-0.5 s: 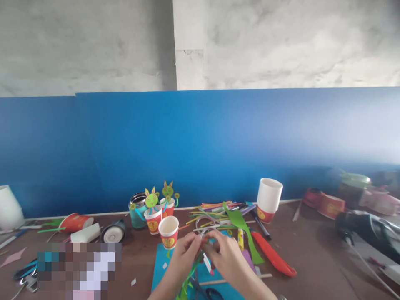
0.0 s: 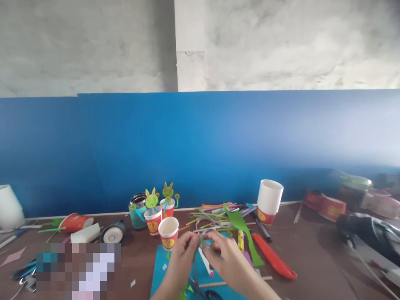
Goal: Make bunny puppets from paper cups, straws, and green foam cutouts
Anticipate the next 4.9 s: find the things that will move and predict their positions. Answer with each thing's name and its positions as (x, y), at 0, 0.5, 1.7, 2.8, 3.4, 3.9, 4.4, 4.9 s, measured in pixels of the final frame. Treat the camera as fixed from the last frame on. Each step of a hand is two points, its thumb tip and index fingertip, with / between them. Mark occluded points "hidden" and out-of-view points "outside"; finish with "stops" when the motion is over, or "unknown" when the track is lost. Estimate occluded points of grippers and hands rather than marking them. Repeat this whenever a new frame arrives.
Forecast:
pink and green straws: (190, 276) (191, 276) (190, 244) (186, 245) (186, 245) (194, 264) (199, 268) (203, 269)
black-handled scissors: (201, 292) (201, 292) (197, 289) (216, 255) (214, 259) (211, 253) (207, 283) hidden
left hand: (200, 234)/(200, 246) (206, 240)/(202, 251) (195, 242)/(196, 246) (191, 246)/(196, 247) (193, 246)/(198, 246) (196, 239)/(193, 239) (199, 237)/(191, 244) (202, 239)/(193, 244)
right hand: (205, 247)/(201, 243) (208, 249)/(202, 236) (208, 287)/(200, 286) (232, 269)/(217, 253) (227, 268)/(217, 266) (220, 262)/(213, 249) outside/(197, 275) outside/(205, 292)

